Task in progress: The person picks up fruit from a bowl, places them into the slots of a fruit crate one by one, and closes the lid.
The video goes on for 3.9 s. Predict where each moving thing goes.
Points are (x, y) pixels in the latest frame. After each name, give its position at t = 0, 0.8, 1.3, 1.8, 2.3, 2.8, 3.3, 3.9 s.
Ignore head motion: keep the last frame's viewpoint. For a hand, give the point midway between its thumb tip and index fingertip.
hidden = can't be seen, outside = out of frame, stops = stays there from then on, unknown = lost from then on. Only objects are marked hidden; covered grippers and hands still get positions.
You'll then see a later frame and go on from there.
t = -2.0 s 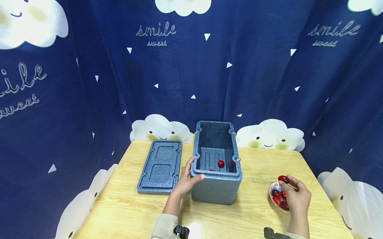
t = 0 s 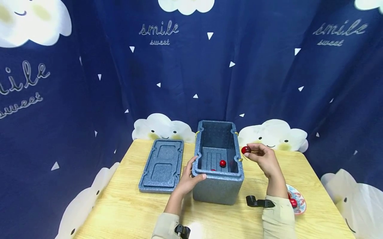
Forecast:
red cherry: (245, 150) (235, 143) (228, 150) (221, 148) (217, 153) (215, 169) hidden hidden
right hand: (248, 149) (237, 144) (230, 149) (222, 147) (219, 152) (222, 152) (230, 153) (247, 165)

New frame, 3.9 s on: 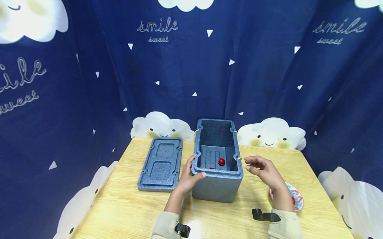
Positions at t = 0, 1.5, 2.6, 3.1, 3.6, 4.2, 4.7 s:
right hand: (247, 163) (273, 184) (287, 192) (286, 190) (281, 190) (280, 192) (280, 193)

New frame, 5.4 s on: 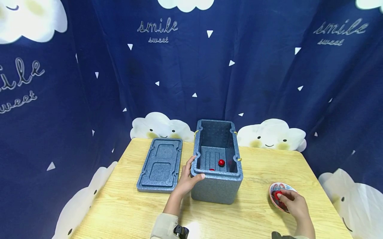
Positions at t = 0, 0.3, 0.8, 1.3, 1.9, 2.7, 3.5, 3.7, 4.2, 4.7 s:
bright red cherry: (278, 195) (279, 194) (278, 188) (273, 180) (265, 168) (252, 158) (230, 152) (227, 151) (219, 152) (216, 154)
right hand: (281, 193) (282, 191) (281, 186) (274, 178) (266, 166) (253, 158) (232, 151) (228, 151) (221, 153) (218, 153)

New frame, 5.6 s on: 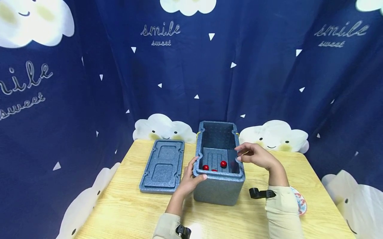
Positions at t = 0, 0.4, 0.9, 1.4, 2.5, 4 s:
right hand: (239, 155) (246, 162) (256, 170) (268, 179) (284, 194) (280, 194)

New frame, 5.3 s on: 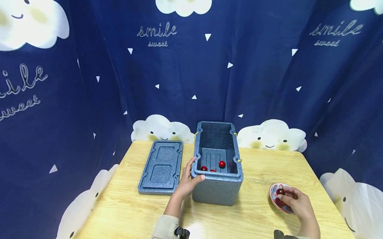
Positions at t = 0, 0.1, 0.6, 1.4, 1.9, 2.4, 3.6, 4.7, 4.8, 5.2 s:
dark red cherry: (280, 192) (280, 190) (277, 185) (260, 171) (252, 164) (243, 155) (220, 147) hidden hidden hidden
right hand: (281, 192) (282, 191) (279, 183) (262, 171) (254, 164) (246, 155) (221, 147) (218, 146) (219, 147) (228, 152)

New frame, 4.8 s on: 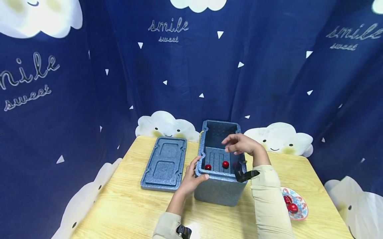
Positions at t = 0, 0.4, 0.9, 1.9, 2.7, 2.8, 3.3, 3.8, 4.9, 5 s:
right hand: (226, 147) (235, 153) (243, 160) (275, 176) (293, 191) (293, 192) (289, 194) (284, 194) (281, 190) (281, 191)

